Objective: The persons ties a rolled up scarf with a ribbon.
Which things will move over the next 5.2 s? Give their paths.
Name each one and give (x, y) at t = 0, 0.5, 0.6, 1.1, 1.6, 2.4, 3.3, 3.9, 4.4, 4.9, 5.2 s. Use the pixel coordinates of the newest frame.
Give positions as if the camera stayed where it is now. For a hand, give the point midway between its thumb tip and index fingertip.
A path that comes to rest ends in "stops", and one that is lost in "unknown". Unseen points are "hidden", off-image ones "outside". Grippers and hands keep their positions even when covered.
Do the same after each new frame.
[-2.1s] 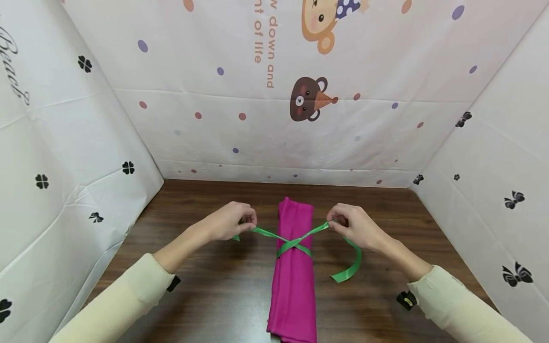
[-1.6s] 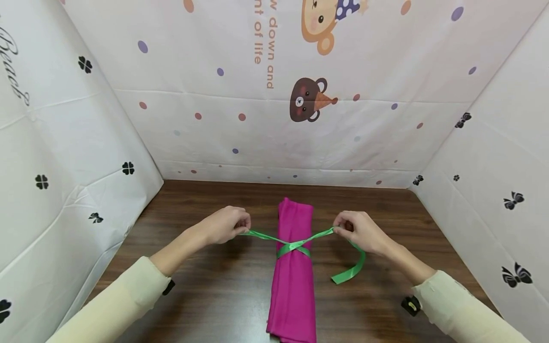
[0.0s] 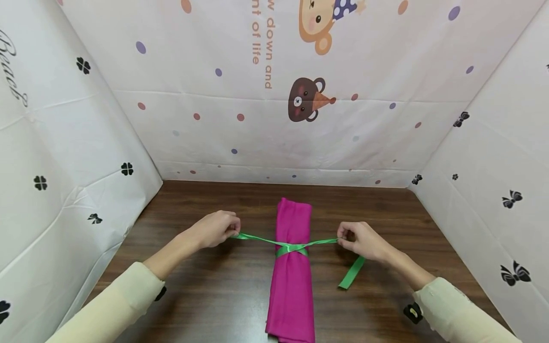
left hand: (236, 237) (236, 240) (235, 241) (234, 241) (232, 240) (234, 241) (239, 247) (231, 237) (221, 245) (221, 248) (221, 250)
right hand: (342, 244) (343, 245) (344, 245) (345, 248) (347, 249) (345, 248) (343, 246) (349, 246) (357, 247) (363, 256) (362, 263)

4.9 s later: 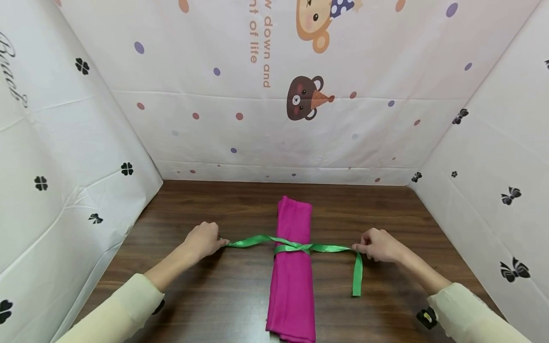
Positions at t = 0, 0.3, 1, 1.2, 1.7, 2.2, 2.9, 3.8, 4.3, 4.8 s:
left hand: (221, 247) (221, 249) (217, 245) (221, 238) (227, 226) (233, 222) (238, 210) (243, 208) (245, 204) (250, 206)
right hand: (362, 254) (362, 260) (360, 254) (361, 246) (358, 235) (362, 219) (359, 211) (352, 210) (348, 210) (341, 209)

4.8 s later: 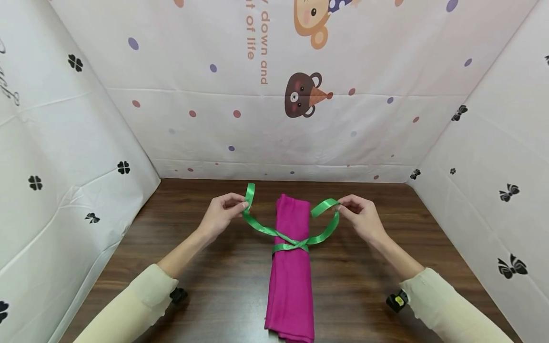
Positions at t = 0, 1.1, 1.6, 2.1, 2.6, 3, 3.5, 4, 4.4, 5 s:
left hand: (248, 204) (261, 201) (271, 200) (280, 198) (289, 199) (292, 199) (296, 200) (299, 202) (296, 200) (296, 197)
right hand: (340, 207) (325, 205) (318, 205) (310, 202) (302, 203) (301, 202) (299, 203) (300, 204) (302, 203) (301, 198)

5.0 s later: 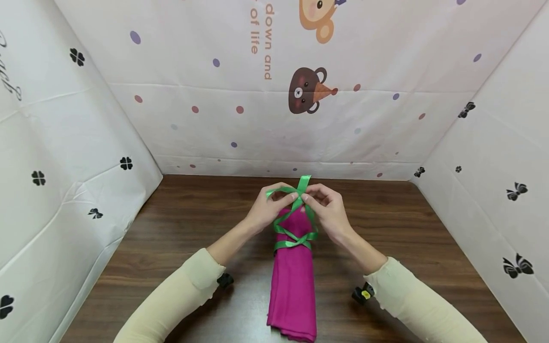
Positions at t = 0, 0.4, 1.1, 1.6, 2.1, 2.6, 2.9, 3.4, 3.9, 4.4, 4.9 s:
left hand: (300, 195) (299, 194) (299, 194) (296, 194) (296, 200) (295, 202) (295, 202) (294, 203) (290, 200) (287, 199) (282, 199)
right hand: (304, 195) (304, 194) (306, 198) (303, 201) (301, 206) (299, 204) (300, 206) (300, 204) (301, 203) (307, 198) (311, 201)

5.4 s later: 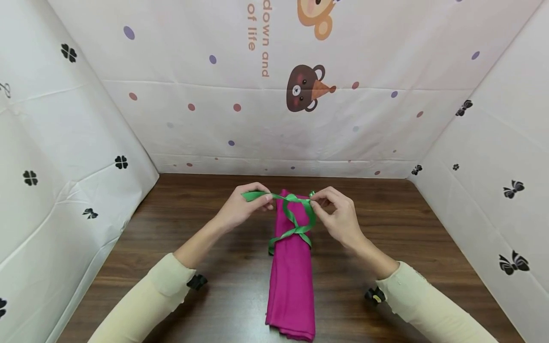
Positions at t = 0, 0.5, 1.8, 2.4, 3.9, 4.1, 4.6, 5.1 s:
green satin ribbon: (297, 228) (295, 226) (295, 224) (294, 222) (292, 214) stops
left hand: (272, 199) (270, 199) (262, 202) (255, 205) (244, 205) (240, 205) (234, 206) (228, 209)
right hand: (313, 203) (314, 204) (323, 204) (329, 206) (338, 207) (339, 208) (343, 210) (347, 211)

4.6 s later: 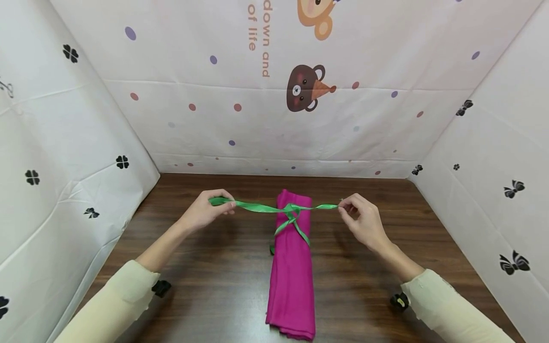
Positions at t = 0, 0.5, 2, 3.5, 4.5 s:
green satin ribbon: (292, 212) (291, 213) (291, 220) (290, 226) (290, 228)
left hand: (235, 206) (229, 208) (214, 216) (199, 223) (206, 224)
right hand: (343, 209) (347, 211) (362, 219) (366, 225) (360, 226)

